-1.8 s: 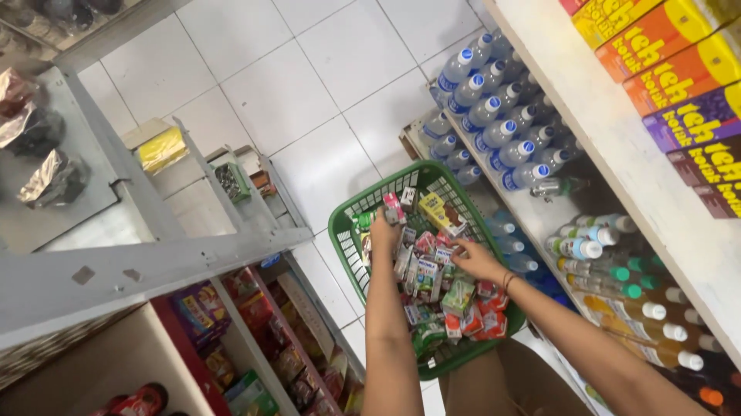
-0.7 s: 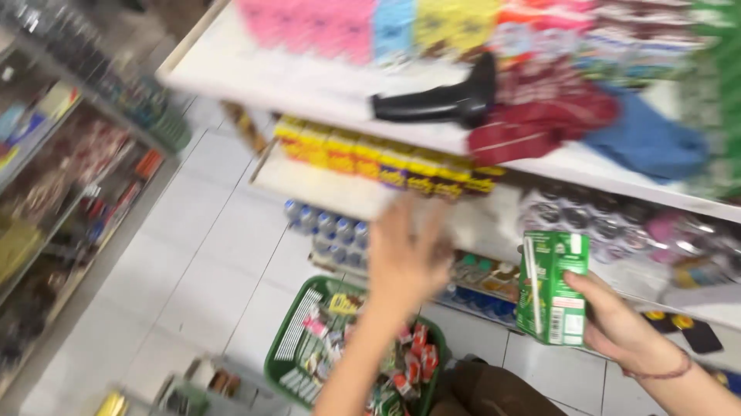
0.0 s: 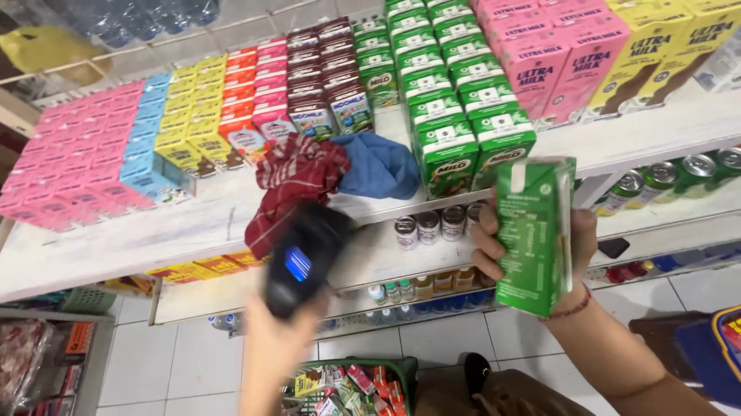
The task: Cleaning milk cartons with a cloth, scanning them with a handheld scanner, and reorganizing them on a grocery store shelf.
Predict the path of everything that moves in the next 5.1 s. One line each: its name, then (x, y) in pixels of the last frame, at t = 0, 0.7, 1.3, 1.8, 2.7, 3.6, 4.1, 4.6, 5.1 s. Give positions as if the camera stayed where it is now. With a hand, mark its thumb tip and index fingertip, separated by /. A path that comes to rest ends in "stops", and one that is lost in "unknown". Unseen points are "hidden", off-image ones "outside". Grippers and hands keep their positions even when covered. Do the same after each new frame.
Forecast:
green Milo carton: (533, 235) (495, 231) (493, 238) (525, 228) outside outside outside hidden hidden
black handheld barcode scanner: (303, 263) (475, 396) (460, 394) (264, 193) (248, 204) stops
left hand: (325, 297)/(313, 295) (432, 406)/(429, 381) (406, 409)/(407, 372) (272, 228)/(249, 193) (417, 16)/outside (404, 25)/outside (402, 22)/outside (217, 262)/(167, 247) outside
right hand: (580, 218)/(495, 199) (491, 235)/(480, 173) (486, 236)/(459, 195) (537, 173)/(503, 181) outside (426, 14)/outside (427, 12)/outside unknown

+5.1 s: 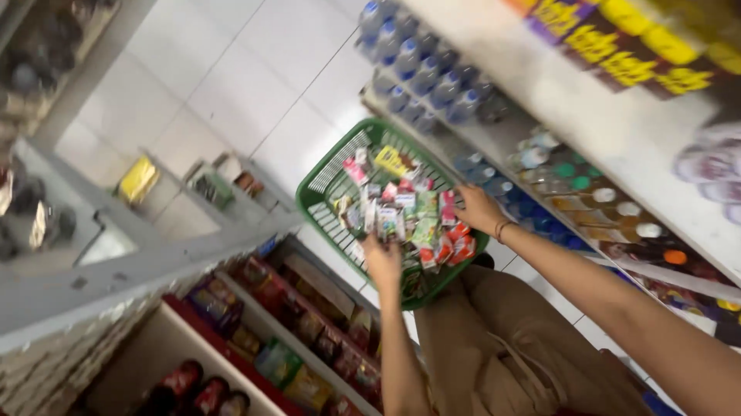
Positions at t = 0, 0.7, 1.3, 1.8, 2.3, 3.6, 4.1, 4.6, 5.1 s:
green Milo carton: hidden (397, 265) (386, 260) (501, 241) (706, 323) outside outside outside outside
blue cloth: outside outside outside outside outside outside outside (709, 378) outside
left hand: (394, 242)/(379, 228) (362, 212)/(360, 194) (397, 280)/(394, 255) (505, 231)/(497, 202) outside outside outside outside outside
right hand: (452, 209)/(452, 190) (413, 239)/(420, 209) (419, 238)/(417, 218) (492, 248)/(490, 212) (738, 334)/(710, 282) outside outside outside outside

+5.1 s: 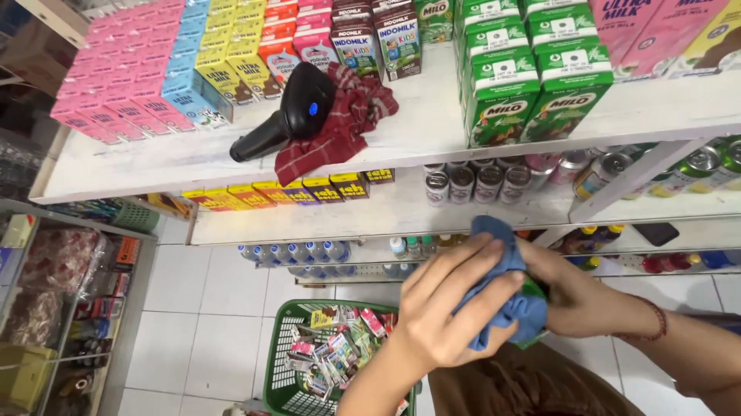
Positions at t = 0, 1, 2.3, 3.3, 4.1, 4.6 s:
green Milo carton: (527, 307) (490, 230) (487, 225) (561, 217) (523, 221) (516, 219)
black handheld barcode scanner: (288, 118) (288, 118) (288, 118) (323, 96) (266, 120) (266, 125)
blue cloth: (502, 284) (488, 292) (486, 276) (437, 94) stops
red checked cloth: (342, 125) (342, 125) (342, 125) (342, 125) (342, 125) (463, 178)
left hand: (512, 304)/(513, 269) (493, 314)/(493, 288) (513, 305)/(510, 270) (341, 134)/(328, 76) (330, 140)/(314, 84) (452, 218)/(428, 139)
right hand: (508, 314)/(485, 246) (511, 217)/(484, 186) (510, 241)/(467, 198) (628, 173)/(547, 150) (563, 189)/(506, 185) (538, 186)/(496, 176)

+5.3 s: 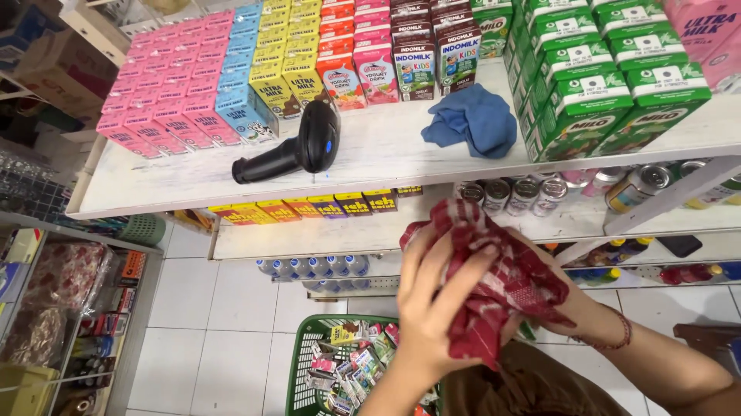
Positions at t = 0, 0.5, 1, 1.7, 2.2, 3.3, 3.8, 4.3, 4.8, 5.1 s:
green Milo carton: (521, 295) (561, 251) (548, 258) (578, 215) (549, 227) (531, 232) (544, 223) (562, 234) outside outside
black handheld barcode scanner: (298, 148) (298, 148) (298, 148) (298, 148) (298, 148) (436, 336) (436, 326) (343, 141) (344, 148) (344, 148)
red checked cloth: (489, 277) (501, 321) (506, 306) (501, 295) (417, 131) (401, 144) stops
left hand: (517, 309)/(488, 253) (530, 337)/(508, 302) (526, 326)/(514, 289) (505, 295)/(496, 274) (420, 136)/(402, 81) (406, 365)/(415, 311) (415, 359)/(415, 317) (355, 186)/(323, 150) (359, 151)/(324, 93) outside
right hand: (502, 309)/(490, 231) (587, 264)/(558, 212) (517, 299)/(517, 233) (640, 202)/(576, 177) (592, 175)/(520, 185) (550, 178)/(479, 196) (573, 170)/(494, 184) (588, 211)/(534, 201) outside outside

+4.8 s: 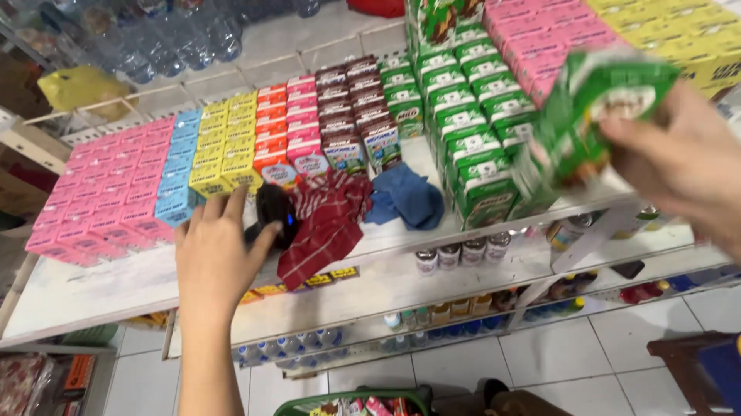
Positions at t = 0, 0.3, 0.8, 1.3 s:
green Milo carton: (591, 121) outside (484, 7) (476, 14)
left hand: (283, 232)/(242, 184) (407, 77)/(402, 11) (439, 34)/outside (432, 35)/outside
right hand: (603, 121)/(584, 84) outside (491, 1)/outside (480, 7)/outside

